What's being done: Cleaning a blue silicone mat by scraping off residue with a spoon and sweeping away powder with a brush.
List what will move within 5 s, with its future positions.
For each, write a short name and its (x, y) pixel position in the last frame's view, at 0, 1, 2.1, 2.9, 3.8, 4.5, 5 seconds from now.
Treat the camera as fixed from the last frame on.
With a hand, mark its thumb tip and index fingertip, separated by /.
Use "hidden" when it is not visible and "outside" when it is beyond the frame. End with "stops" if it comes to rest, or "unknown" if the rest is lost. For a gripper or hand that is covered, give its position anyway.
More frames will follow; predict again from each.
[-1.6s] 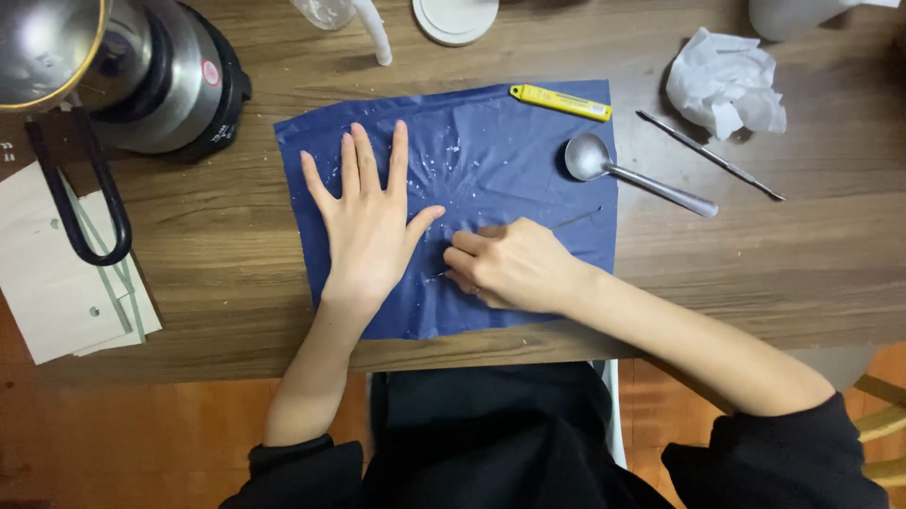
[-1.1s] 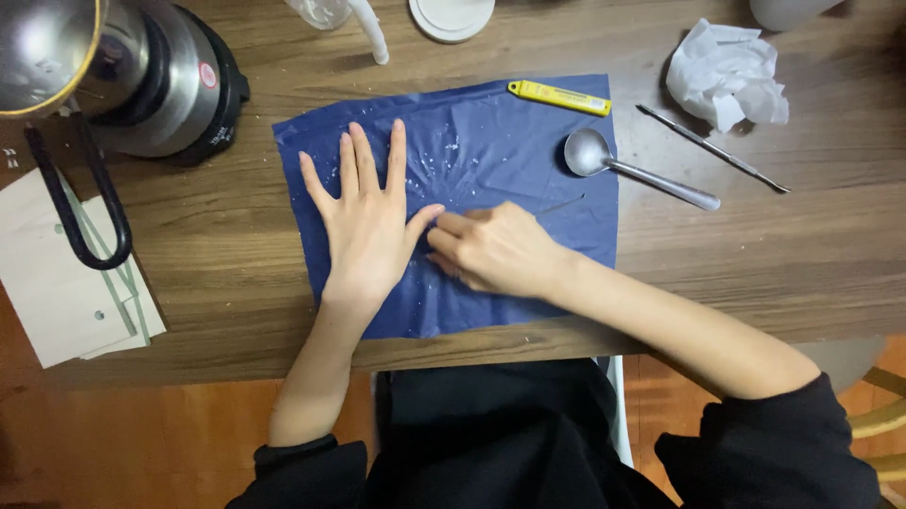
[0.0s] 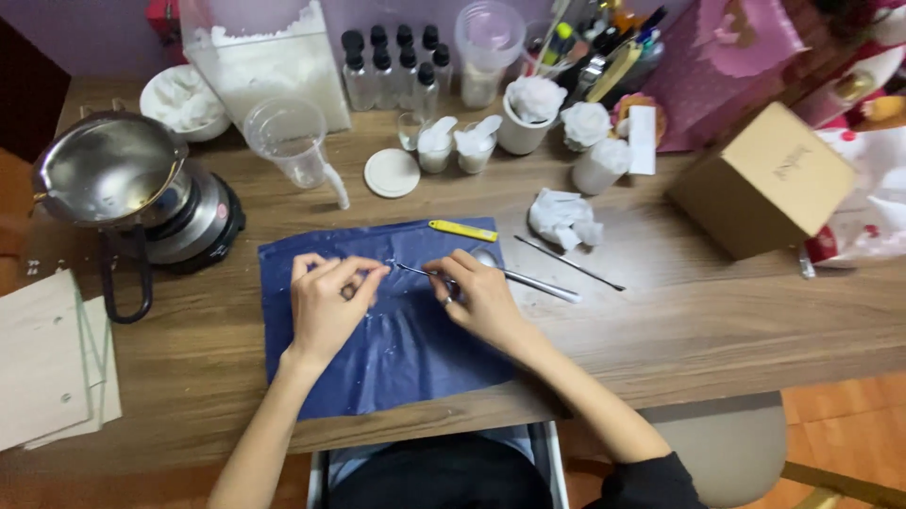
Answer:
thin metal sculpting tool with fine tip: (450, 280) (427, 282) (392, 267) (347, 282) (333, 275) (320, 272) (323, 275)
pink-handled brush: hidden hidden hidden (495, 243) (411, 273) (416, 257) (388, 266)
left hand: (381, 271)/(381, 274) (410, 282)/(410, 269) (383, 286)/(394, 279) (345, 282)/(375, 278) (346, 261)/(374, 269) (325, 258)/(361, 261) (329, 258)/(362, 265)
right hand: (432, 280)/(428, 276) (417, 253)/(416, 250) (565, 57)/(565, 51) (498, 200)/(504, 180) (395, 263)/(386, 271) (381, 257)/(397, 251) (362, 275)/(375, 275)

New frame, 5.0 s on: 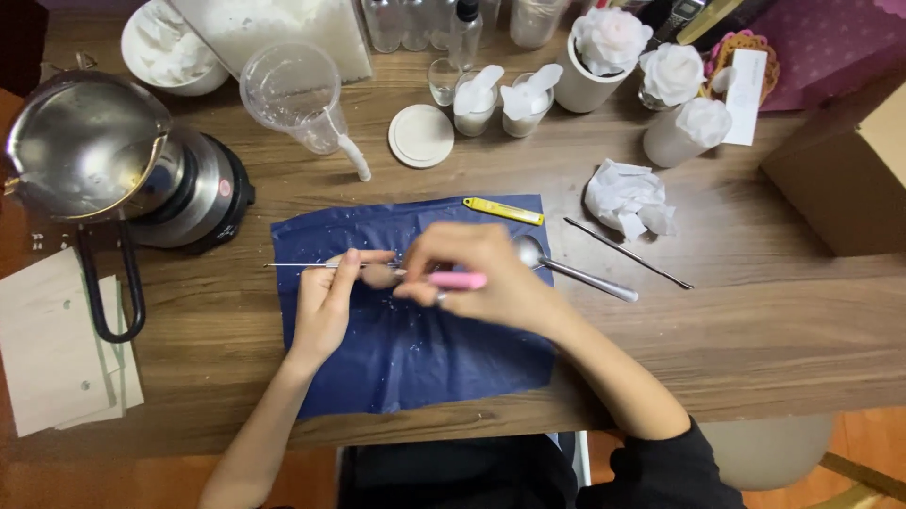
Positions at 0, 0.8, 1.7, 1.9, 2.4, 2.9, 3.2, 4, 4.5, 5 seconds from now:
thin metal sculpting tool with fine tip: (347, 266) (355, 266) (359, 271) (357, 270) (339, 266) (316, 268) (301, 266) (299, 269) (293, 278) (296, 278)
pink-handled brush: (426, 279) hidden hidden hidden (446, 283) (431, 257) (449, 257) (440, 263) (453, 244) (443, 254)
left hand: (353, 247)/(392, 253) (356, 246)/(398, 274) (365, 253)/(398, 273) (366, 254)/(398, 269) (344, 250)/(386, 268) (314, 247)/(351, 283) (307, 248)/(337, 289) (293, 253)/(328, 287) (290, 271)/(317, 284) (294, 273)/(319, 282)
right hand: (394, 293)/(410, 288) (492, 400)/(446, 429) (518, 234)/(488, 260) (519, 271)/(483, 292) (440, 261)/(422, 276) (410, 252)/(433, 269) (421, 248)/(452, 270) (420, 265)/(450, 272) (430, 238)/(455, 255) (420, 260)/(449, 263)

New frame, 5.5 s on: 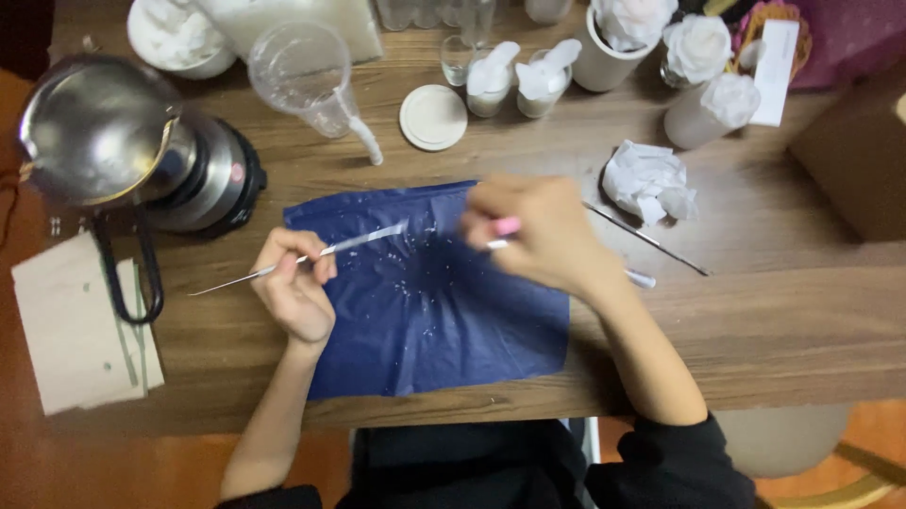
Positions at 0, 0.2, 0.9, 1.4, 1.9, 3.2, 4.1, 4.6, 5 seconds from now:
thin metal sculpting tool with fine tip: (297, 262) (245, 331) (24, 187) (56, 206) (70, 198) stops
thin metal tool with small scoop end: (646, 239) (646, 239) (642, 239) (634, 241) (635, 235) (349, 256) (344, 272) (336, 276) (333, 272)
pink-handled brush: (493, 229) (623, 203) (654, 232) (647, 238) (648, 232) (495, 227) (468, 244) (481, 240) (472, 245)
left hand: (293, 258)/(322, 261) (243, 340)/(284, 318) (29, 160)/(66, 149) (54, 207)/(35, 189) (71, 330)/(58, 318) (306, 250)/(348, 259) (305, 278)/(340, 274) (294, 280)/(324, 277) (296, 277)/(334, 273)
right hand: (464, 218)/(490, 234) (595, 181)/(600, 212) (639, 246)/(651, 237) (648, 244)/(669, 254) (646, 250)/(658, 251) (481, 203)/(493, 230) (448, 232)/(480, 248) (458, 224)/(478, 247) (450, 227)/(471, 252)

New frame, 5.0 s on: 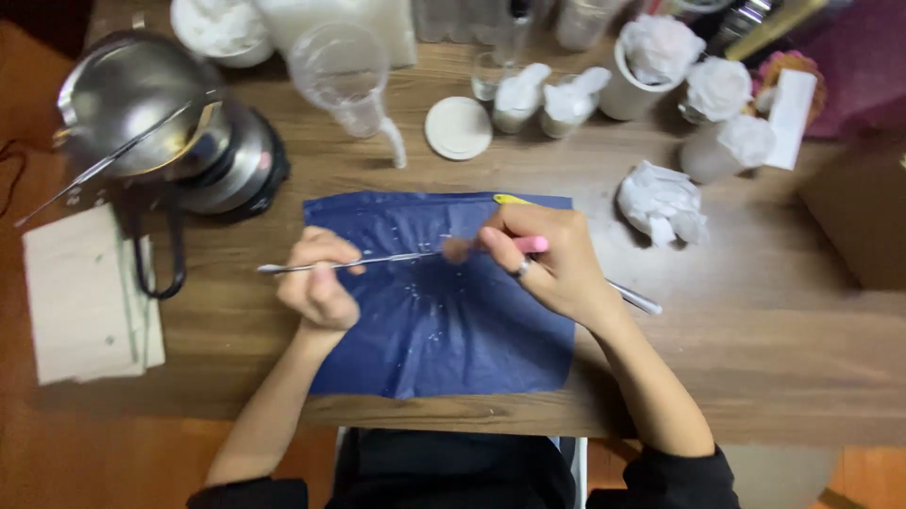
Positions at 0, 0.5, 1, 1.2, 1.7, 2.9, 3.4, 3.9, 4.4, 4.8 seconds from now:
thin metal tool with small scoop end: (354, 262) (15, 283) (35, 160) (64, 134) (120, 146) (128, 165) stops
round metal spoon: (612, 287) (612, 287) (612, 287) (612, 287) (595, 275) (406, 264) (426, 273) (426, 277) (427, 278) (417, 274)
pink-handled brush: (497, 247) (555, 222) (570, 254) (654, 255) (616, 278) (496, 280) (473, 250) (526, 199) (531, 192) (552, 194)
left hand: (319, 263)/(354, 263) outside/(44, 272) (90, 126)/(85, 117) (111, 115)/(99, 99) (120, 155)/(109, 129) (443, 252)/(458, 268) (436, 266)/(442, 294) (434, 268)/(444, 292) (436, 271)/(442, 296) (426, 267)/(417, 277)
right hand: (478, 228)/(494, 255) (552, 192)/(547, 225) (561, 235)/(571, 259) (647, 223)/(666, 264) (603, 290)/(622, 280) (479, 266)/(489, 273) (457, 244)/(463, 251) (508, 187)/(527, 208) (524, 163)/(527, 206) (542, 160)/(549, 202)

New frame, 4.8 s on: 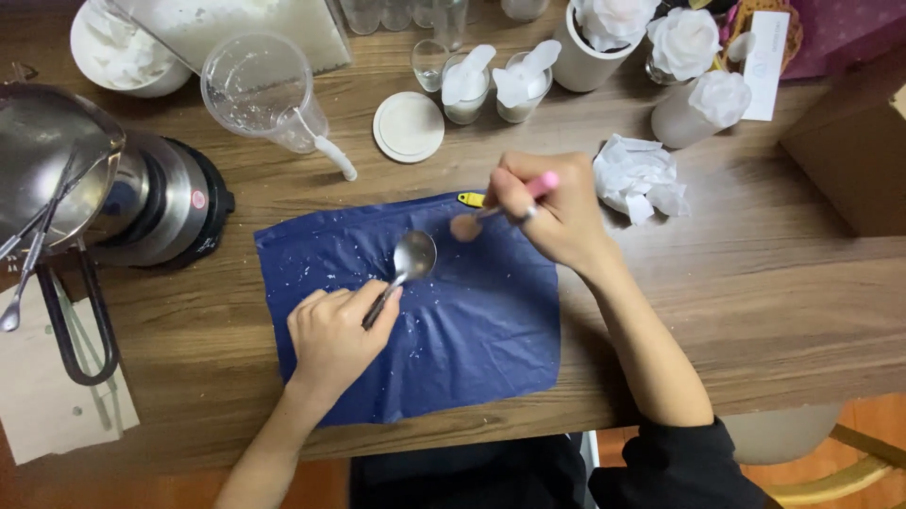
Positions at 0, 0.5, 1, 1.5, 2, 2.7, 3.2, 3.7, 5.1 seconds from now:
round metal spoon: (384, 298) (385, 307) (386, 306) (218, 342) outside hidden hidden hidden (48, 219)
flat yellow blade case: (478, 201) (478, 201) (478, 201) (486, 207) (479, 208) (558, 109) outside hidden hidden
pink-handled brush: (505, 205) (435, 266) (442, 263) (493, 197) (485, 199) (583, 80) outside outside (518, 370)
left hand: (390, 291)/(383, 302) (399, 300)/(388, 301) (397, 303)/(389, 301) (233, 347)/(251, 358) outside (13, 169)/outside unknown
right hand: (488, 170)/(504, 212) (410, 262)/(436, 268) (431, 276)/(448, 252) (499, 209)/(494, 199) (488, 210)/(495, 199) (557, 99)/(565, 64) outside outside (500, 365)/(529, 368)

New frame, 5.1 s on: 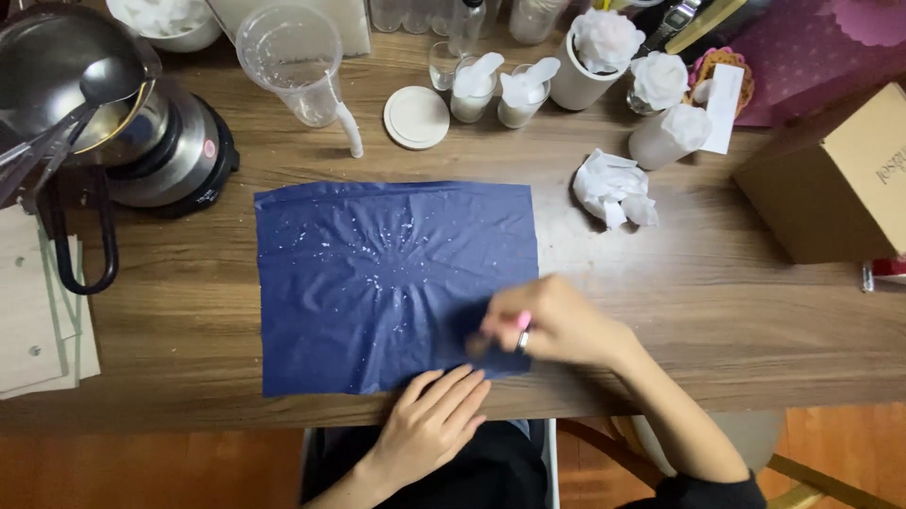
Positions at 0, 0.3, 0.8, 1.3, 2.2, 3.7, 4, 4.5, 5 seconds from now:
pink-handled brush: (501, 331) (524, 322) (528, 309) (441, 279) (389, 278) (370, 367) (387, 293) (363, 321) (355, 382)
left hand: (483, 411)/(485, 385) (448, 401)/(453, 386) (436, 390)/(444, 377) (461, 430)/(446, 382) (460, 432)/(447, 382) (385, 419)/(373, 395) (387, 421)/(372, 398) stops
right hand: (486, 323)/(511, 332) (504, 313)/(538, 325) (516, 305)/(523, 317) (423, 287)/(444, 296) (364, 280)/(395, 293) (356, 369)/(359, 369) (363, 307)/(370, 302) (345, 333)/(353, 334) (342, 373)/(349, 385)

